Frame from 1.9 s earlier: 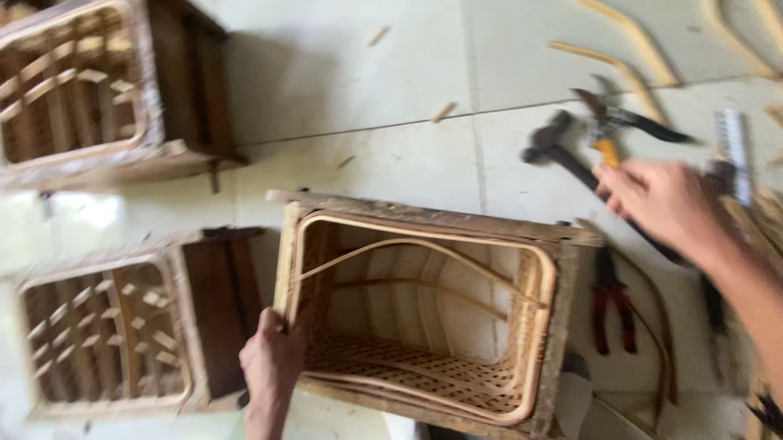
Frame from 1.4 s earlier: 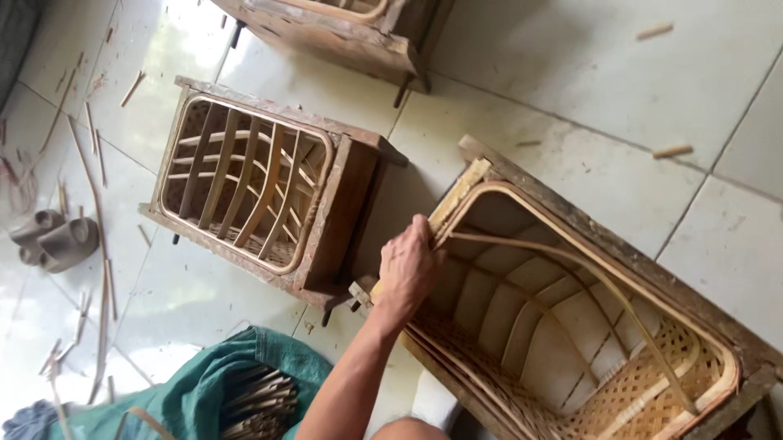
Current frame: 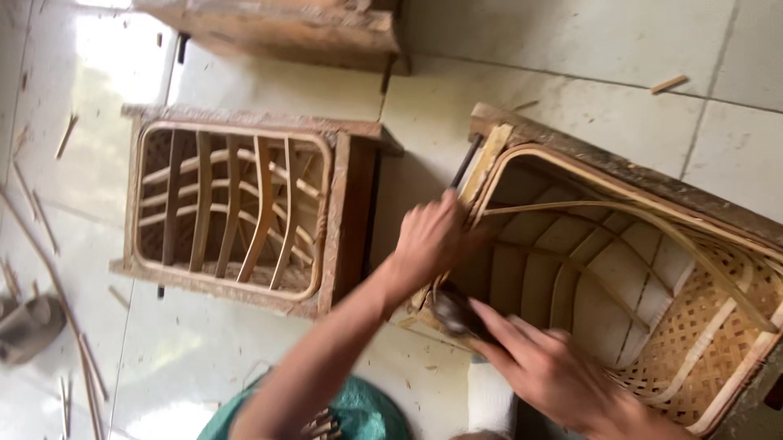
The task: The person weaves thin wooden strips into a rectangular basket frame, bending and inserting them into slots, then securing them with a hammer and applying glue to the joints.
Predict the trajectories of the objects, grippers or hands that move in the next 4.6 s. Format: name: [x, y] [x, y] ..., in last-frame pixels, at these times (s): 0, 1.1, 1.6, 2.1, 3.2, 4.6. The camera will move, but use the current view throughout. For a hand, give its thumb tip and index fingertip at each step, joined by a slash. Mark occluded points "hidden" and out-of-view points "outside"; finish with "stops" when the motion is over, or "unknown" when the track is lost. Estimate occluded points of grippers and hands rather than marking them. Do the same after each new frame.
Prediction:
black-handled hammer: [489, 340] outside outside outside outside outside
wooden frame with woven basket: [612, 293] [558, 269] [650, 286] [601, 275] [633, 276] [633, 276]
left hand: [483, 232]/[453, 220] [578, 390]/[604, 368] [695, 262]/[745, 220] [699, 241]/[694, 193] [673, 230]/[685, 181] [711, 221]/[725, 200]
right hand: [494, 349]/[487, 306] outside outside [769, 344]/[777, 323] outside outside/[768, 384]

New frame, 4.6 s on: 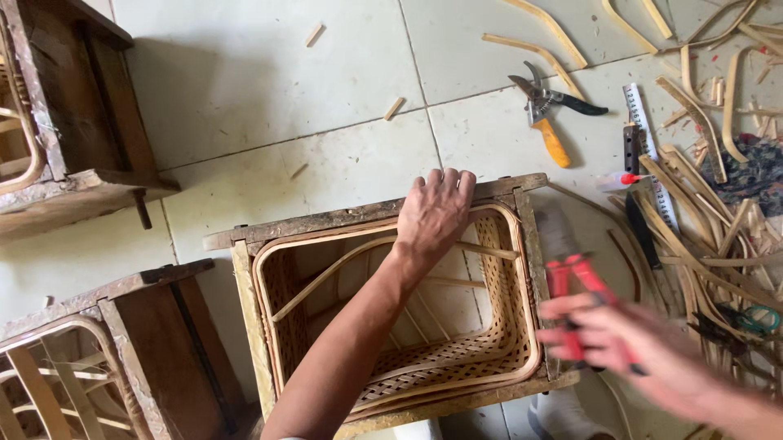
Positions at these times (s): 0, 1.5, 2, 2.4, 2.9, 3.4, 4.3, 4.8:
red and black pliers: [575, 287] [631, 412] [501, 419] [499, 417] outside [568, 367] [593, 334] [590, 321]
dark-bladed knife: [646, 244] [646, 244] [646, 244] [646, 244] [646, 244] [646, 244] [646, 244] [668, 254]
left hand: [460, 200]/[458, 181] [496, 319]/[490, 315] [540, 343]/[519, 337] [545, 348]/[521, 342] [528, 379]/[530, 367] [523, 400]/[503, 391] [273, 314]/[235, 301] [337, 293]/[363, 248]
right hand: [585, 303]/[557, 307] outside/[587, 406] outside/[469, 410] outside/[473, 423] outside/[557, 419] [604, 366]/[565, 325] [594, 360]/[603, 356] [648, 274]/[662, 250]

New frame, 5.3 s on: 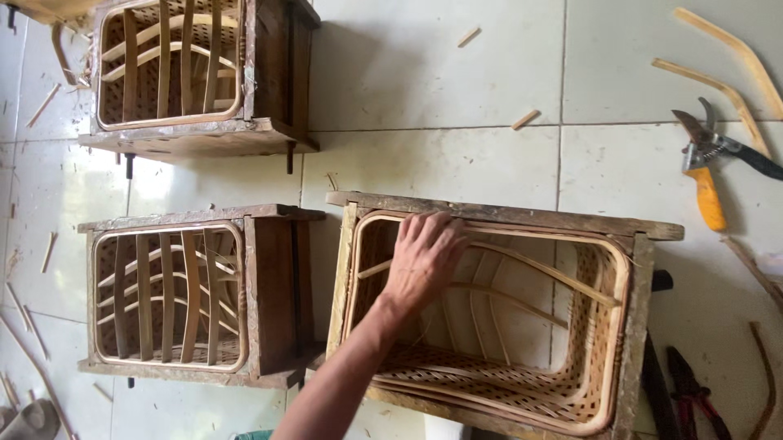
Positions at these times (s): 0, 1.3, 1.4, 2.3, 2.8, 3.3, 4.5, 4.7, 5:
dark-bladed knife: hidden [514, 210] [541, 235] [734, 414] stops
long curved wooden strip: [756, 269] hidden hidden [780, 302] [772, 297] [488, 248] [455, 255] [446, 268] [446, 268]
left hand: [463, 240]/[460, 220] [448, 233]/[419, 200] [445, 214]/[426, 187] [477, 229]/[473, 184] [350, 309]/[331, 306] [347, 302]/[322, 282] [327, 311]/[301, 282] [330, 307]/[294, 288] [330, 320]/[302, 291]
right hand: [727, 363]/[739, 329] [545, 226]/[547, 227] [586, 269]/[581, 256] outside [774, 301]/[768, 277] [408, 256]/[386, 232] [433, 301]/[422, 279] [775, 312]/[772, 305] [779, 348]/outside

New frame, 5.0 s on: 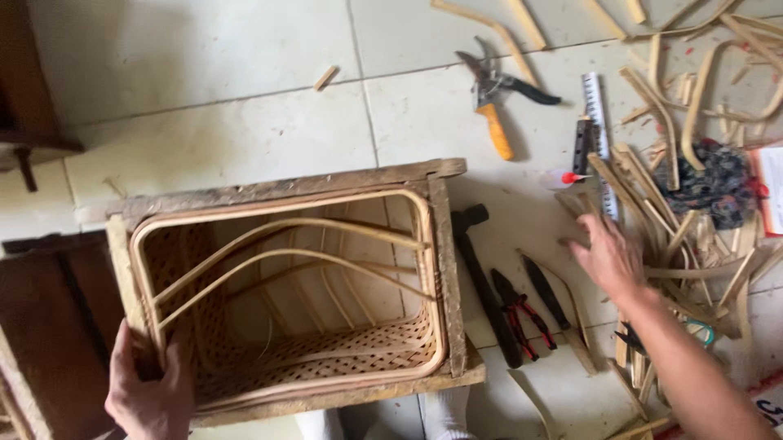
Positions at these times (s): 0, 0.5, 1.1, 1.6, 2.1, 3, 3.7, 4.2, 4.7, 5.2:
long curved wooden strip: [593, 220] [612, 195] [308, 282] [317, 272] [303, 296] [315, 285] stops
short bent wooden strip: [497, 27] [497, 27] [497, 27] [497, 27] [497, 27] [453, 74] [419, 298] [416, 302] [413, 283] [413, 283]
short bent wooden strip: [526, 21] [526, 21] [526, 21] [526, 21] [526, 21] [526, 21] [526, 21] [526, 21] [526, 21] outside
left hand: [167, 350]/[114, 329] [172, 355]/[135, 341] [170, 367]/[122, 359] [156, 385]/[121, 372] [148, 373]/[111, 359] outside/[311, 370] [333, 416]/[344, 382] [353, 293]/[375, 190] [330, 217]/[294, 155] [322, 215]/[289, 184]
right hand: [566, 241]/[576, 221] [517, 203]/[524, 181] [145, 367]/[103, 350] [179, 362]/[157, 351] [207, 338]/[185, 333] [442, 36]/[437, 19] [398, 244]/[397, 212] [385, 246]/[383, 218] [454, 161]/[457, 157] [517, 1]/outside

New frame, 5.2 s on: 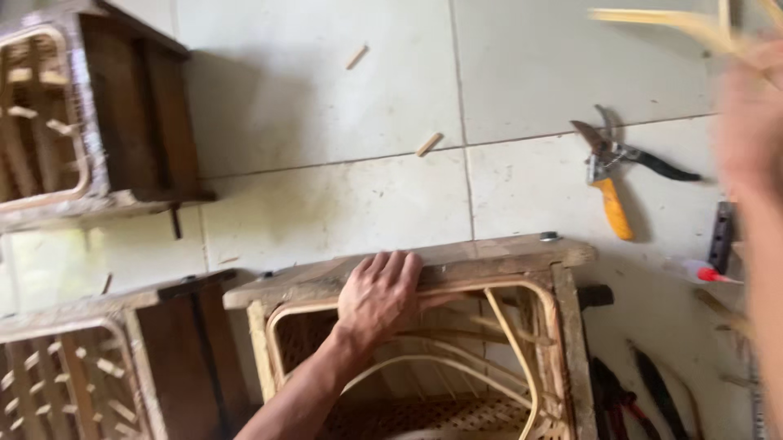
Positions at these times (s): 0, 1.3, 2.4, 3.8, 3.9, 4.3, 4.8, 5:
short bent wooden strip: [697, 27] outside outside stops
short bent wooden strip: hidden hidden [677, 55] outside outside outside [434, 432] [438, 428]
short bent wooden strip: hidden hidden [711, 38] outside outside outside [324, 322] [325, 317]
left hand: [438, 296]/[406, 260] [434, 327]/[456, 294] [417, 327]/[381, 281] outside outside outside [366, 330]/[379, 286] [358, 317]/[376, 285]
right hand: [663, 83]/[667, 79] [459, 356]/[458, 329] [683, 106]/[737, 76] [428, 402]/[420, 362] [428, 388]/[422, 352] [406, 371]/[401, 338] [410, 369]/[409, 344] [410, 363]/[410, 337]

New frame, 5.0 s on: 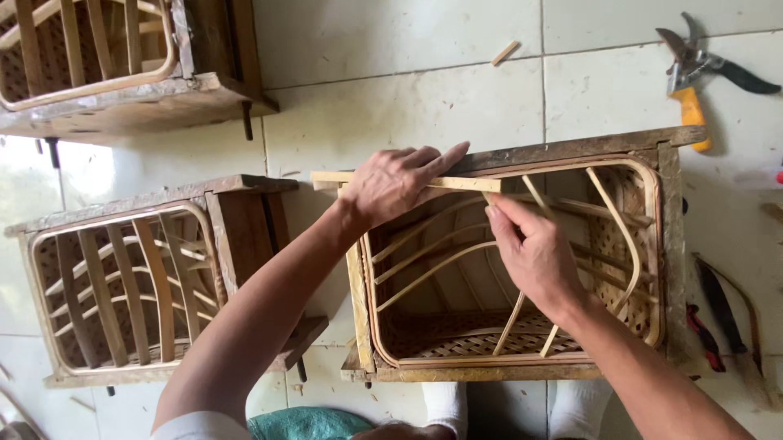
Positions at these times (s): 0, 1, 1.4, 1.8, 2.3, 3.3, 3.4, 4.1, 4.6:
black-handled hammer: hidden hidden hidden hidden hidden [693, 280] [694, 273] [685, 406] [588, 401]
wooden frame with woven basket: [511, 260] [511, 260] [518, 251] [513, 257] [511, 263] [496, 238] [492, 247] stops
short bent wooden strip: [522, 275] [516, 267] [512, 262] stops
short bent wooden strip: [407, 181] [469, 277] [463, 279] [458, 283] [461, 305] [426, 260] stops
left hand: [441, 181]/[465, 143] [414, 387]/[413, 356] [440, 393]/[435, 359] [405, 320]/[408, 284] [375, 231]/[414, 199] [403, 362]/[438, 338] [399, 366]/[431, 344] [395, 368]/[422, 349] [399, 378]/[416, 355]
right hand: [494, 221]/[490, 202] [468, 215]/[444, 191] [461, 216]/[457, 180] [434, 232]/[433, 198] [423, 226]/[420, 209] [700, 326]/[725, 311] [702, 321]/[730, 308] [659, 405]/[682, 371] [598, 416]/[578, 361]

